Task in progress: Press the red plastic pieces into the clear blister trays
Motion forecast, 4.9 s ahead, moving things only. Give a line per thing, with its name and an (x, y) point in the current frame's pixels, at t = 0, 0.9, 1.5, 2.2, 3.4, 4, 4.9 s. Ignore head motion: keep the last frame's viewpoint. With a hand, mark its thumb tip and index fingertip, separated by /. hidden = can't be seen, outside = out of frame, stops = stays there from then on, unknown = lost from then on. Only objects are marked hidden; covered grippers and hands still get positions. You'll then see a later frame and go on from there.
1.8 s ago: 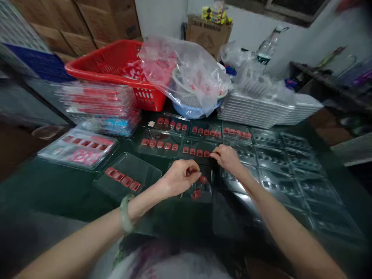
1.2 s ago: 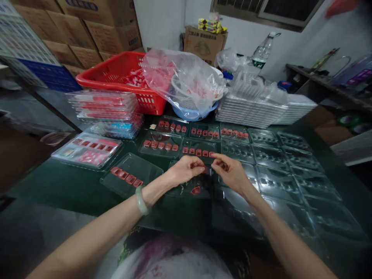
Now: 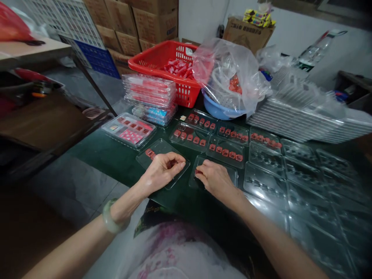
small red plastic piece: hidden hidden (225, 188) (223, 188) (217, 191) (222, 192) (209, 175)
left hand: (186, 165)/(187, 165) (214, 188)/(220, 188) (213, 187)/(217, 187) (221, 187)/(225, 188) (217, 195)/(215, 191) (222, 186)/(220, 191) (187, 174)/(189, 172)
right hand: (197, 172)/(197, 175) (228, 196)/(219, 191) (221, 189)/(224, 191) (224, 195)/(221, 183) (214, 198)/(218, 197) (225, 193)/(222, 190) (211, 175)/(210, 175)

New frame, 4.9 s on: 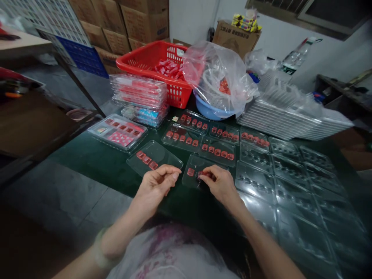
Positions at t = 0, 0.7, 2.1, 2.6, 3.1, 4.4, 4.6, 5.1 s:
handful of red plastic pieces: hidden hidden hidden hidden (201, 70) (199, 177) (200, 179) (204, 184)
left hand: (180, 176)/(182, 174) (204, 152)/(205, 149) (248, 60)/(244, 63) unknown
right hand: (203, 175)/(203, 175) (195, 177)/(196, 174) (245, 190)/(241, 183) (240, 185)/(233, 179) (244, 178)/(237, 174) (216, 169)/(211, 167) (214, 173)/(212, 171) (218, 177)/(218, 175)

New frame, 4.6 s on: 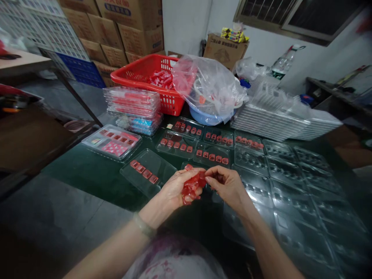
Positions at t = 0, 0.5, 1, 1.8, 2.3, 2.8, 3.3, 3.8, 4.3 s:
handful of red plastic pieces: (193, 185) (197, 191) (199, 189) (197, 190) (200, 189) (200, 191) (196, 186) (198, 188) (231, 192)
left hand: (198, 169)/(204, 171) (206, 174)/(209, 174) (207, 174)/(210, 175) (204, 174)/(204, 178) (205, 171)/(206, 179) (206, 174)/(205, 181) (202, 171)/(203, 175) (207, 174)/(204, 178) (243, 180)/(238, 185)
right hand: (207, 178)/(205, 177) (211, 182)/(211, 181) (211, 180)/(213, 177) (211, 179)/(210, 173) (212, 181)/(209, 172) (211, 181)/(209, 177) (210, 179)/(203, 173) (211, 176)/(204, 172) (268, 184)/(261, 179)

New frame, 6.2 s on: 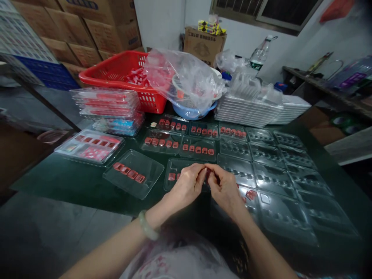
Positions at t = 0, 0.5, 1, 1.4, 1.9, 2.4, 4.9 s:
small red plastic piece: hidden (201, 178) (196, 179) (189, 167) (187, 178) (187, 180) hidden
left hand: (206, 173)/(211, 174) (203, 178)/(201, 182) (195, 176)/(196, 183) (188, 164)/(188, 171) (155, 170)/(159, 168) (175, 181)/(180, 176) unknown
right hand: (212, 175)/(203, 167) (205, 182)/(200, 174) (201, 183)/(195, 176) (192, 171)/(191, 167) (189, 178)/(188, 178) (189, 182)/(187, 173) (254, 36)/(249, 44)

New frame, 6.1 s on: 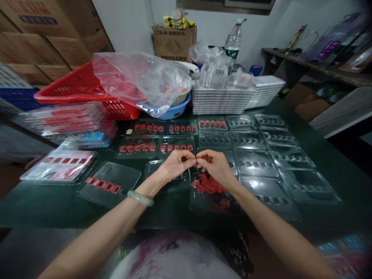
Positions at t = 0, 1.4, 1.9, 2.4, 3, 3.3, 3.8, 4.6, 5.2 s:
small red plastic piece: (196, 160) (173, 174) (173, 177) hidden hidden hidden hidden (174, 176) (174, 176)
left hand: (198, 161)/(198, 164) (170, 168)/(172, 169) (156, 170)/(158, 168) (189, 187)/(195, 185) (191, 179)/(192, 180) (196, 180)/(196, 182) (178, 168)/(180, 172) (169, 172)/(172, 168) (200, 181)/(199, 183)
right hand: (199, 161)/(196, 158) (176, 176)/(177, 175) (173, 180)/(174, 180) (214, 182)/(210, 180) (206, 181)/(200, 175) (205, 182)/(200, 176) (181, 175)/(177, 171) (187, 177)/(182, 166) (218, 184)/(213, 176)

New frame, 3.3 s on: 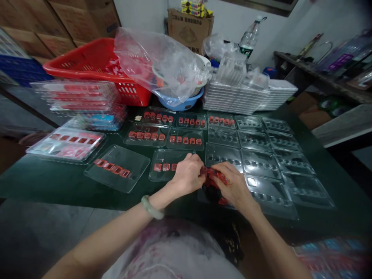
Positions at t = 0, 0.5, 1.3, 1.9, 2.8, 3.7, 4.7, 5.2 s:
small red plastic piece: hidden (196, 160) (190, 167) hidden hidden hidden (189, 165) (189, 165)
small red plastic piece: hidden hidden hidden hidden (208, 149) (217, 138) (212, 131) (210, 134)
left hand: (206, 172)/(205, 173) (196, 157)/(196, 162) (182, 161)/(184, 158) (209, 173)/(207, 175) (211, 146)/(209, 152) (218, 138)/(216, 139) (209, 127)/(208, 128) (209, 146)/(211, 145)
right hand: (216, 175)/(210, 168) (197, 164)/(193, 160) (197, 168)/(193, 157) (227, 178)/(222, 170) (213, 153)/(207, 151) (220, 139)/(218, 137) (214, 132)/(212, 131) (211, 135)/(210, 135)

